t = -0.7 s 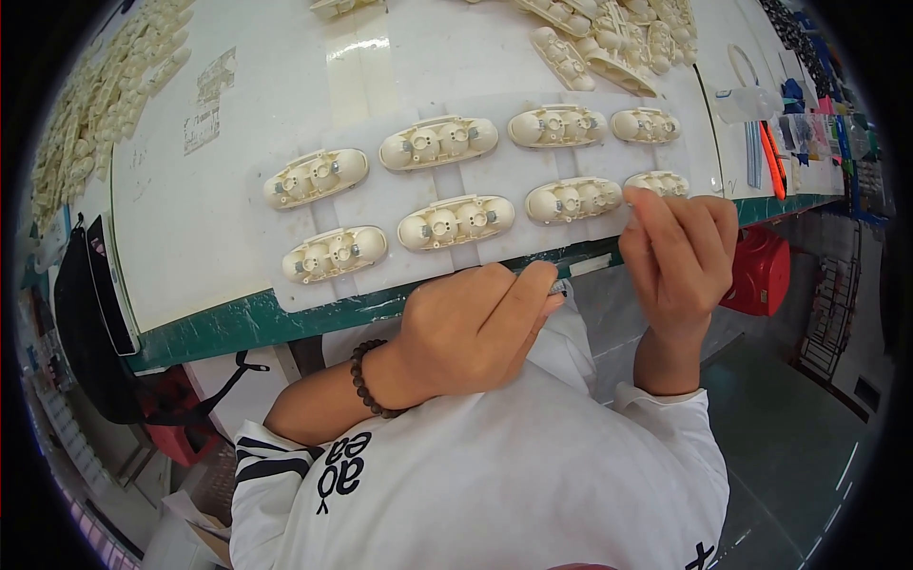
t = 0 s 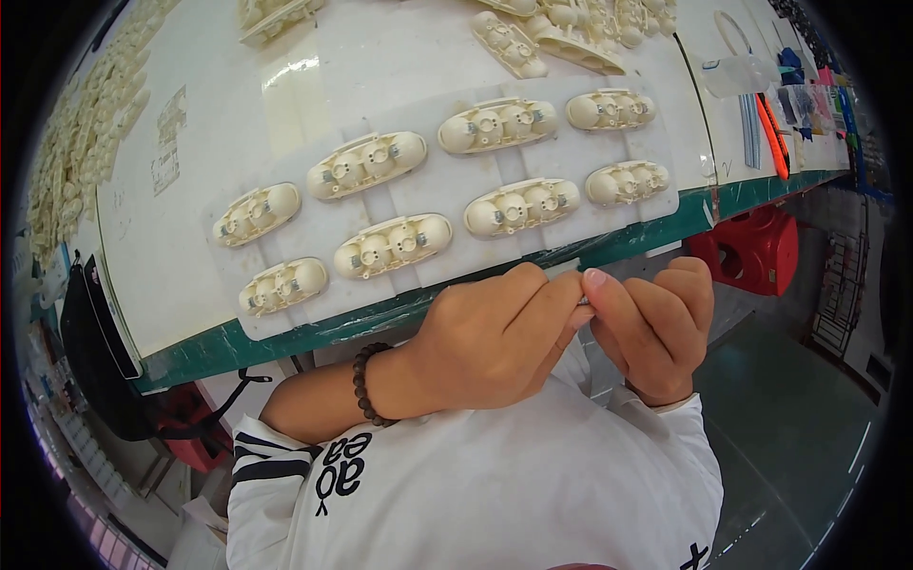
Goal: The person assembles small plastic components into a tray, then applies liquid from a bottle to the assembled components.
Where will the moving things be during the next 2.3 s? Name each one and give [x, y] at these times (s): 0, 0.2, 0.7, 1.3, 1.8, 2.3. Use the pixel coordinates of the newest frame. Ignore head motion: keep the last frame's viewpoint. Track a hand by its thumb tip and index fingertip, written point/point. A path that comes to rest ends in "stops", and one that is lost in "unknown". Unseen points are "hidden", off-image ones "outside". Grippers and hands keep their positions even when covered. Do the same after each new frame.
stack of small gray metal pieces: [583, 301] [589, 294] [583, 296] [575, 300] [572, 302] [525, 334]
right hand: [589, 306]/[586, 276] [589, 282]/[599, 262] [644, 214]/[644, 178] [581, 302]/[585, 270] [661, 201]/[672, 170] [541, 351]/[551, 313]

